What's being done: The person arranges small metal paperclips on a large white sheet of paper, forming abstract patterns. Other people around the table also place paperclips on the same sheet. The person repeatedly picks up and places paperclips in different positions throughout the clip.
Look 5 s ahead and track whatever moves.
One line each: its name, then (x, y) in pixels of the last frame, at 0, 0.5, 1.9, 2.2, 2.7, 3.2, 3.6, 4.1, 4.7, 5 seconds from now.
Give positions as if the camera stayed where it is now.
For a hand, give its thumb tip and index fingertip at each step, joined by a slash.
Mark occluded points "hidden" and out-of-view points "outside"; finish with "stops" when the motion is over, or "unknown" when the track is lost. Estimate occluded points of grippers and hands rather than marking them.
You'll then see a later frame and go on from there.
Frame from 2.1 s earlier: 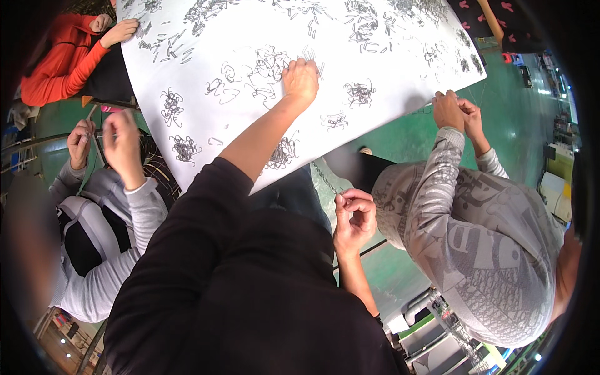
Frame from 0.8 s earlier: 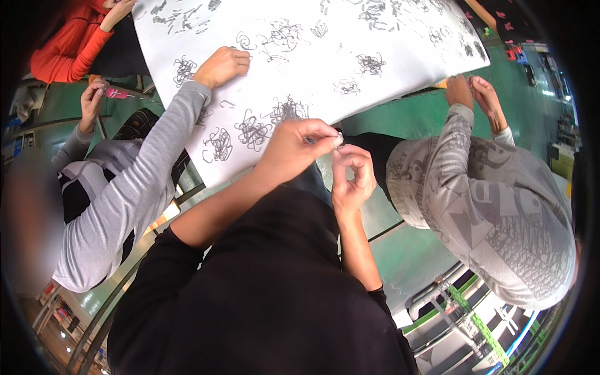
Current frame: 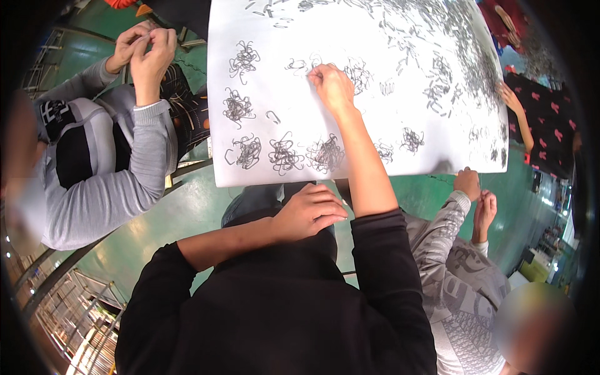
chain of linked metal clips: (334, 198) (310, 187) (352, 213) (360, 213) (368, 206) (360, 203) (354, 213) (350, 206) stops
bent wire hook: hidden (311, 77) (362, 210) (371, 210) hidden hidden hidden hidden hidden hidden
small metal paperclip: hidden hidden hidden hidden hidden (388, 144) (363, 208) hidden hidden hidden
left hand: (341, 220)/(344, 216) (337, 223)/(339, 217) (345, 212)/(354, 208) (355, 211)/(365, 208) (384, 132)/(386, 124) (385, 148)/(385, 142) (365, 210)/(364, 206) (341, 209)/(346, 205) (336, 206)/(337, 202) (339, 207)/(338, 203)
right hand: (313, 77)/(314, 78) (321, 77)/(316, 74) (360, 217)/(378, 210) (369, 217)/(383, 213) (368, 223)/(383, 231) (362, 214)/(375, 220) (351, 218)/(366, 224) (370, 179)/(373, 176) (304, 65)/(305, 60) (350, 124)/(362, 118)

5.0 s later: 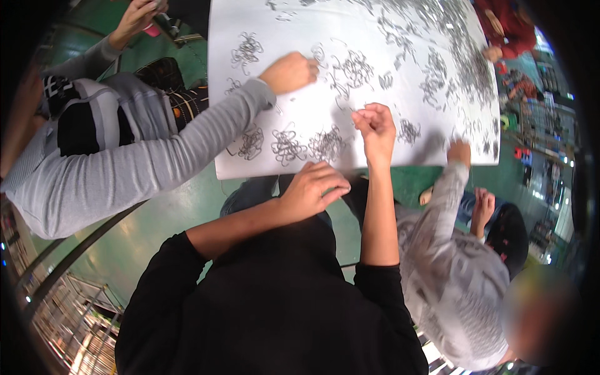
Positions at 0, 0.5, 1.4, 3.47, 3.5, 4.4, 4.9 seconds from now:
bent wire hook: (354, 112) (367, 194) hidden hidden hidden hidden hidden
left hand: (344, 193)/(343, 189) (350, 193)/(354, 190) (391, 110)/(392, 105) (343, 203)/(346, 198) stops
right hand: (353, 114)/(364, 109) (366, 201)/(381, 203) (364, 208)/(379, 218) (338, 86)/(336, 81) (337, 86)/(335, 81) (342, 78)/(343, 73) (342, 89)/(346, 86)

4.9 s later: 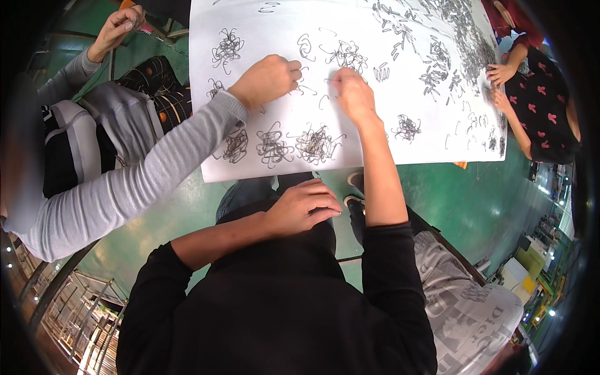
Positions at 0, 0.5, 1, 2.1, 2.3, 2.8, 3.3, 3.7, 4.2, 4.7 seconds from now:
chain of linked metal clips: hidden hidden hidden hidden hidden hidden (343, 209) (348, 204) (354, 205) (361, 198)
bent wire hook: hidden hidden hidden hidden hidden hidden (338, 65) (369, 132) (369, 200) hidden
right hand: (334, 82)/(338, 79) (371, 122)/(373, 116) (310, 69)/(309, 68) (355, 78)/(347, 63) (358, 68)/(345, 51) (344, 85)/(348, 82) (340, 72)/(341, 70) (370, 137)/(380, 129) (367, 206)/(383, 204) (368, 215)/(380, 228)

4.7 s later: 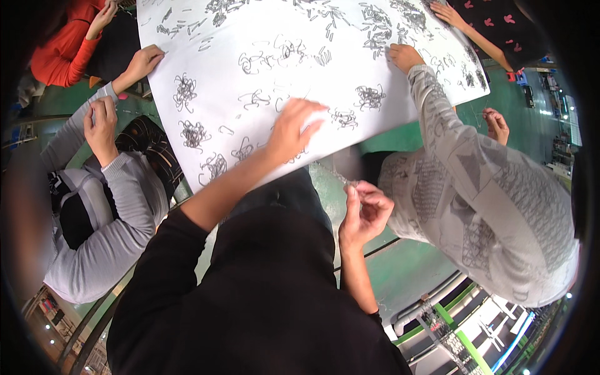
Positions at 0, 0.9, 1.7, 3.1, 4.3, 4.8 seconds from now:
small metal paperclip: hidden (342, 110) (331, 181) hidden hidden hidden
bent wire hook: hidden hidden hidden hidden (296, 70) (307, 97)
left hand: (320, 124)/(323, 111) (341, 115)/(342, 111) (323, 183)/(328, 177) (324, 206)/(326, 202) (331, 197)/(333, 193) (331, 206)/(333, 200)
right hand: (349, 189)/(367, 197) (340, 182)/(354, 188) (329, 187)/(339, 190) (315, 87)/(318, 82) (297, 67)/(297, 72) (313, 104)/(314, 99)

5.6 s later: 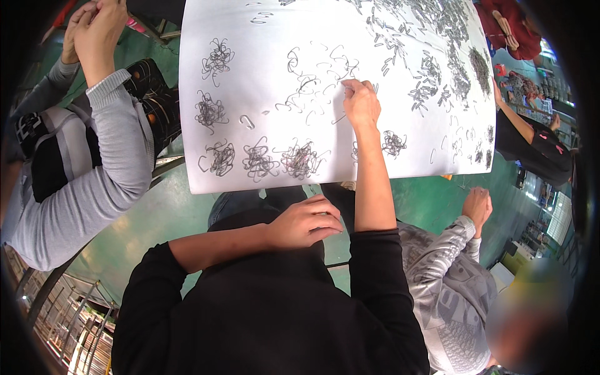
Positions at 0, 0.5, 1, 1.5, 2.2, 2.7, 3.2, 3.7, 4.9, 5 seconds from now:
chain of linked metal clips: (312, 191) (312, 191) (312, 191) (311, 191) (306, 195) (324, 210) (342, 225) (347, 220) (356, 217) (353, 221)
bent wire hook: hidden hidden hidden hidden hidden (340, 108) (349, 228) hidden hidden hidden
small metal paperclip: hidden hidden hidden hidden hidden hidden hidden hidden (373, 197) (367, 216)
left hand: (334, 233)/(339, 230) (332, 232)/(337, 229) (331, 232)/(334, 229) (329, 232)/(332, 229) (328, 233)/(332, 231) (329, 230)/(334, 227) (334, 223)/(342, 220) (347, 184)/(356, 175) (374, 198)/(371, 194) (365, 219)/(366, 215)
right hand: (349, 87)/(346, 80) (343, 68)/(343, 68) (343, 71)/(344, 68) (358, 117)/(363, 115) (363, 122)/(365, 122) (346, 110)/(349, 105) (351, 235)/(369, 231) (352, 234)/(367, 244) (354, 223)/(367, 233) (347, 225)/(362, 236)

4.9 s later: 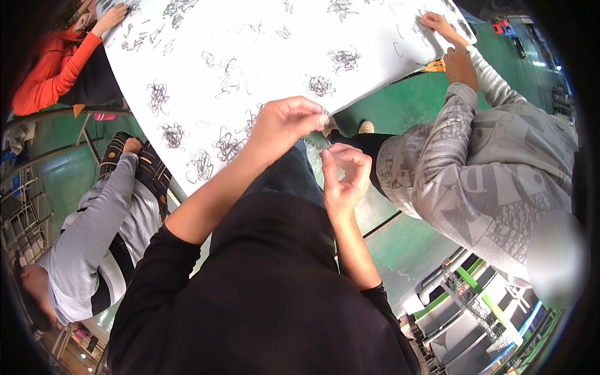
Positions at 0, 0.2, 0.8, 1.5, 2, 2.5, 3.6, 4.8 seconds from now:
chain of linked metal clips: (320, 145) (320, 151) hidden hidden hidden (308, 163) (308, 142) (316, 160)
small metal paperclip: (324, 116) (323, 137) hidden hidden hidden hidden hidden hidden
bent wire hook: hidden hidden hidden (256, 32) (255, 35) (313, 160) hidden hidden
small metal paperclip: hidden hidden hidden hidden hidden hidden (276, 42) (314, 157)
left hand: (322, 116)/(323, 116) (321, 140)/(322, 136) (306, 162)/(309, 155) (309, 167)/(310, 160) (307, 169)/(307, 165) (301, 165)/(303, 159) (272, 44)/(269, 40) (302, 163)/(303, 156)
right hand: (324, 154)/(341, 155) (318, 159)/(336, 161) (315, 93)/(314, 88) (260, 29)/(261, 28) (258, 40)/(260, 33) (321, 156)/(339, 143) (324, 164)/(343, 168) (319, 150)/(330, 144)

